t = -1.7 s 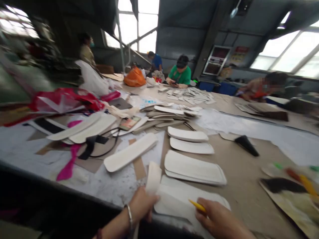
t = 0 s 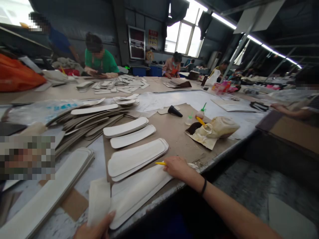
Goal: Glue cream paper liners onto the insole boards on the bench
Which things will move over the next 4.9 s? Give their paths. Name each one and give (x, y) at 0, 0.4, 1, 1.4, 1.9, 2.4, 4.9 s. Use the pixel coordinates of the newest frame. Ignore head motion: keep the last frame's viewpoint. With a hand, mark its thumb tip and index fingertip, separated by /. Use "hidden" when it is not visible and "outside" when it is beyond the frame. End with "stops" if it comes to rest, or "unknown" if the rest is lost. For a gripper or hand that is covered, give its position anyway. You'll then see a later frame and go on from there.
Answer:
yellow-handled glue brush: (160, 163) (161, 164) (173, 162) (173, 163) (175, 166) (181, 165) (171, 164)
bundle of cream paper liners: hidden hidden hidden (77, 221) (73, 223) (69, 226) hidden
white insole board: (140, 193) (139, 192) (142, 193) (139, 192) (137, 196) (139, 195) (133, 159)
right hand: (165, 168)/(166, 167) (166, 168)/(166, 166) (170, 166)/(171, 170) (165, 168)/(173, 172) (163, 172)/(168, 177) (167, 171)/(168, 175) (172, 166)/(172, 166)

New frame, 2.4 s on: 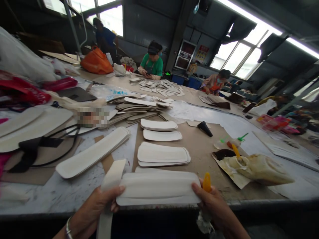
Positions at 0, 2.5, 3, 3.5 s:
yellow-handled glue brush: (207, 184) (190, 178) (217, 183) (177, 185)
white insole board: (159, 189) (161, 153) stops
right hand: (192, 182)/(188, 186) (190, 180)/(190, 181) (211, 178)/(204, 186) (177, 180)/(174, 181)

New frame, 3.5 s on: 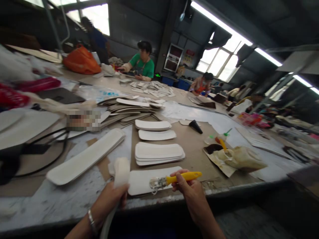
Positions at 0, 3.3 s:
yellow-handled glue brush: (175, 179) (169, 180)
right hand: (176, 173)/(172, 176) (165, 178)/(163, 178)

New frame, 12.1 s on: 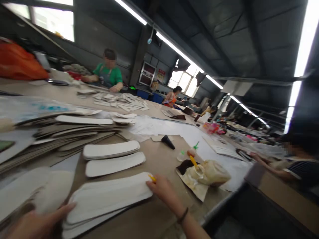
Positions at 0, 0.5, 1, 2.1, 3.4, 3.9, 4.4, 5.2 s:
yellow-handled glue brush: (152, 179) (152, 172) (156, 179) (157, 227) (158, 210) (157, 214) (157, 215) (160, 220)
bundle of cream paper liners: hidden hidden (63, 195) (52, 233) outside (11, 231) (31, 200) (73, 200)
stack of lined insole boards: (102, 216) (110, 198) (107, 205) outside (119, 228) (122, 232) (122, 231) (119, 217)
right hand: (148, 184)/(151, 186) (143, 181)/(148, 176) (149, 193)/(152, 183) (154, 237)/(151, 216) (154, 211)/(154, 208) (157, 214)/(155, 211) (158, 215)/(155, 211) (159, 216)/(153, 210)

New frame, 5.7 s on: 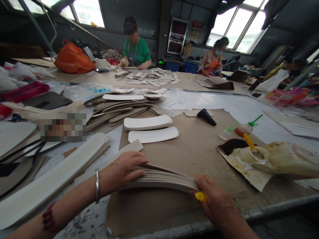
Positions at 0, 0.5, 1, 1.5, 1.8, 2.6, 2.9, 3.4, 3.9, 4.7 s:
yellow-handled glue brush: (200, 197) (201, 198) (202, 198) (201, 195) (200, 193) (201, 190) (204, 187) (202, 211) outside outside
stack of lined insole boards: (159, 179) (160, 178) (160, 177) (159, 177) (159, 177) (153, 177) (158, 180) (143, 206) outside outside
left hand: (144, 171)/(150, 165) (145, 168)/(151, 164) (146, 165)/(153, 164) (145, 166)/(150, 164) (145, 166)/(150, 166) (134, 165)/(139, 156) outside (142, 208)/(159, 204) outside outside
right hand: (198, 190)/(190, 181) (197, 189)/(191, 181) (196, 189)/(191, 180) (198, 187)/(192, 179) (198, 187)/(192, 179) (193, 186)/(192, 182) (189, 188)/(193, 190) unknown

